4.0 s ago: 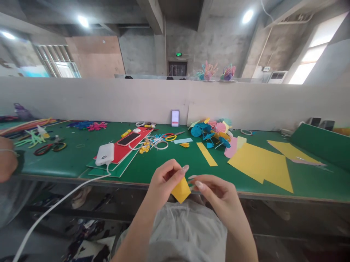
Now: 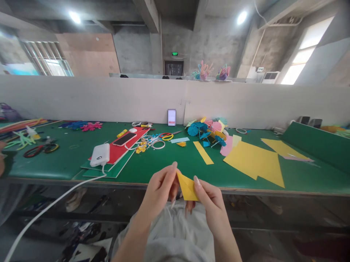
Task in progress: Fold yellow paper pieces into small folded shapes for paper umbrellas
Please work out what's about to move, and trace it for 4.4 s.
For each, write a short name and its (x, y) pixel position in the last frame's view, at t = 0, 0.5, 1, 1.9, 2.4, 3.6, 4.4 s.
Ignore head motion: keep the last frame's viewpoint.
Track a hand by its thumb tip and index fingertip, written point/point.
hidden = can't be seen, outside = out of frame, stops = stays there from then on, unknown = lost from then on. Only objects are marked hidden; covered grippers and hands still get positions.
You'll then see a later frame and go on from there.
folded yellow paper: (188, 188) (192, 174) (188, 174) (188, 179) (196, 183) stops
left hand: (176, 166)/(178, 183) (192, 190)/(182, 193) (187, 185)/(181, 186) (179, 176)/(176, 188) (180, 182)/(175, 198) (180, 184)/(186, 174) (187, 180)/(195, 171)
right hand: (194, 180)/(191, 206) (195, 176)/(189, 175) (192, 174)/(187, 178) (191, 175)/(183, 173) (198, 170)/(189, 178) (197, 172)/(194, 188) (200, 172)/(198, 188)

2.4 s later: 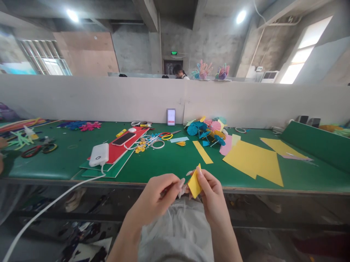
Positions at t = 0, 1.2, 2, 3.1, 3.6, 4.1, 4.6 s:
folded yellow paper: (195, 183) (191, 183) (192, 182) (189, 184) (187, 187) (189, 180) (189, 183)
left hand: (179, 181)/(175, 197) (179, 183)/(185, 173) (186, 179)/(194, 170) (179, 182)/(197, 163) (178, 184)/(194, 166) stops
right hand: (197, 169)/(188, 177) (196, 171)/(193, 188) (199, 172)/(197, 187) (196, 173)/(194, 192) (194, 175)/(190, 192) (194, 182)/(186, 171) (194, 182)/(185, 172)

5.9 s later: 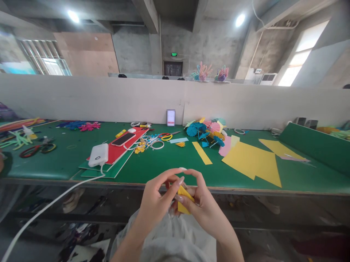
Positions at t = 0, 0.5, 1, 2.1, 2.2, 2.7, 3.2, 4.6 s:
folded yellow paper: (184, 199) (181, 201) (181, 204) (184, 185) (183, 185) (183, 182) (184, 183) (184, 196)
left hand: (180, 180)/(182, 170) (177, 180)/(179, 166) (180, 180)/(180, 167) (179, 182)/(182, 169) (179, 181)/(181, 170) (178, 179)/(180, 168) (180, 178)/(180, 169) (181, 180)/(177, 162)
right hand: (178, 193)/(183, 175) (181, 196)/(181, 168) (182, 186)/(182, 164) (189, 175)/(190, 157) (187, 175)/(192, 156) (183, 180)/(187, 158) (189, 177)/(189, 159) (175, 201)/(180, 168)

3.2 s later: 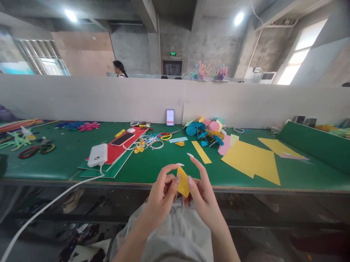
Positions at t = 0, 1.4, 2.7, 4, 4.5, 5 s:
folded yellow paper: (183, 182) (183, 195) (177, 192) (174, 191) (176, 190) (179, 190)
left hand: (179, 177)/(179, 168) (180, 179)/(176, 161) (177, 173)/(176, 164) (178, 176)/(177, 167) (176, 174)/(174, 166) (171, 175)/(174, 166)
right hand: (188, 176)/(188, 158) (174, 200)/(179, 167) (185, 184)/(178, 184) (179, 198)/(172, 185) (181, 198)/(173, 184) (185, 190)/(176, 177)

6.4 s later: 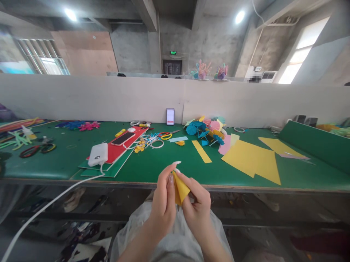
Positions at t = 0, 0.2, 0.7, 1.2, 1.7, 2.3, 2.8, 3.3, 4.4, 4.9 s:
folded yellow paper: (180, 188) (180, 189) (181, 192) (183, 191) (182, 198) (180, 193) (182, 186) (184, 182) (183, 192) (182, 192)
left hand: (170, 180)/(176, 165) (171, 180)/(176, 164) (174, 176)/(174, 162) (181, 181)/(176, 162) (166, 168)/(165, 156) (177, 176)/(174, 161) (179, 180)/(177, 161) (181, 183)/(182, 167) (186, 180)/(183, 167) (181, 192)/(177, 182)
right hand: (186, 191)/(175, 174) (184, 192)/(172, 175) (184, 196)/(173, 176) (178, 190)/(175, 167) (179, 194)/(180, 166) (184, 184)/(182, 164) (187, 180)/(187, 161) (190, 176)/(190, 160) (192, 180)/(186, 162) (179, 197)/(184, 165)

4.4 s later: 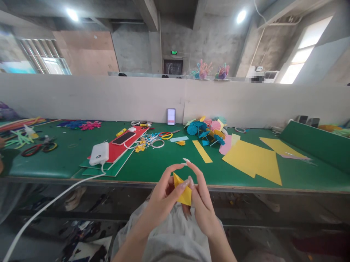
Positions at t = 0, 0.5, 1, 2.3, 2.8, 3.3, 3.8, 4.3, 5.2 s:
folded yellow paper: (183, 191) (182, 191) (183, 200) (188, 203) (185, 197) (185, 196) (181, 175) (172, 179) (180, 193)
left hand: (186, 180)/(183, 167) (182, 192)/(177, 182) (179, 199)/(174, 196) (182, 194)/(179, 203) (179, 179)/(176, 195) (180, 180)/(178, 192) (170, 173)/(172, 192) (173, 171)/(170, 185) (182, 182)/(174, 198)
right hand: (193, 180)/(186, 162) (179, 197)/(184, 165) (182, 210)/(178, 174) (186, 202)/(185, 171) (189, 197)/(184, 170) (188, 190)/(185, 166) (188, 183)/(178, 170) (172, 204)/(172, 171) (184, 181)/(179, 185)

